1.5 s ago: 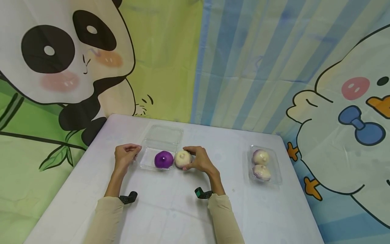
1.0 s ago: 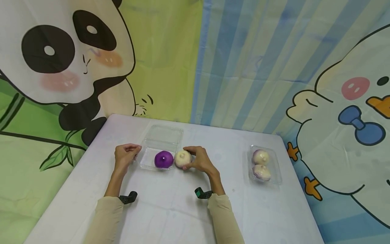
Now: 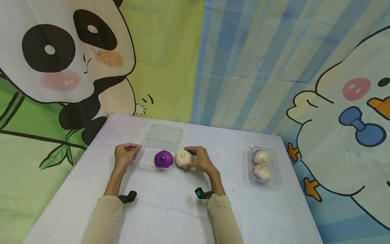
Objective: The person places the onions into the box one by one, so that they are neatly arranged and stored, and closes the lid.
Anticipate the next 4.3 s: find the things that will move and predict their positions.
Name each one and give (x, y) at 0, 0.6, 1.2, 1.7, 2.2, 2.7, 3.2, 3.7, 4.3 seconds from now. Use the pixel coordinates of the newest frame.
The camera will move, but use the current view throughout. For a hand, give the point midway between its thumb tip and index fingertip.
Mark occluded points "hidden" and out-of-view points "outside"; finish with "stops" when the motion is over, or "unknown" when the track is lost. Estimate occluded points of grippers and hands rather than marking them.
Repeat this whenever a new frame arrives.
white onion: (183, 159) (184, 159) (185, 159) (186, 159) (187, 157) (186, 155) (183, 153) (179, 153) (173, 151)
right hand: (182, 159) (183, 159) (183, 158) (184, 158) (185, 157) (185, 155) (181, 153) (177, 153) (171, 151)

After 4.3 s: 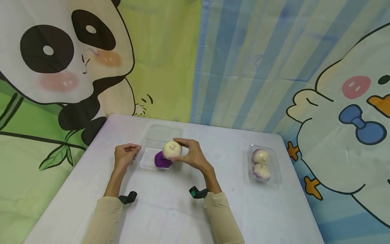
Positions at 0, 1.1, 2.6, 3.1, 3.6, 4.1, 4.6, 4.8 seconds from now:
white onion: (172, 150) (160, 149) (148, 152) (148, 154) stops
right hand: (170, 150) (158, 149) (145, 152) stops

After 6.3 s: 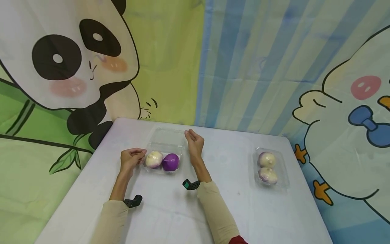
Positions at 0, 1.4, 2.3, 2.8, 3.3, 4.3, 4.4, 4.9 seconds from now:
right hand: (186, 130) (186, 131) (178, 145) (179, 152) (178, 154) (183, 160) (181, 164) (179, 169)

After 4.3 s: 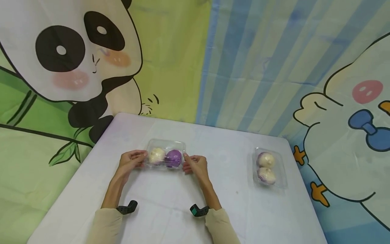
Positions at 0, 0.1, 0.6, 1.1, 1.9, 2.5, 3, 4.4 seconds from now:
clear plastic clamshell box: (165, 155) (165, 155) (166, 155) (166, 155) (167, 153) (168, 153) (169, 153) (155, 146)
left hand: (144, 154) (143, 154) (145, 154) (143, 155) (145, 154) (145, 153) (140, 144) (139, 161)
right hand: (183, 158) (181, 161) (179, 166) (180, 166) (182, 165) (187, 160) (201, 154) (204, 155)

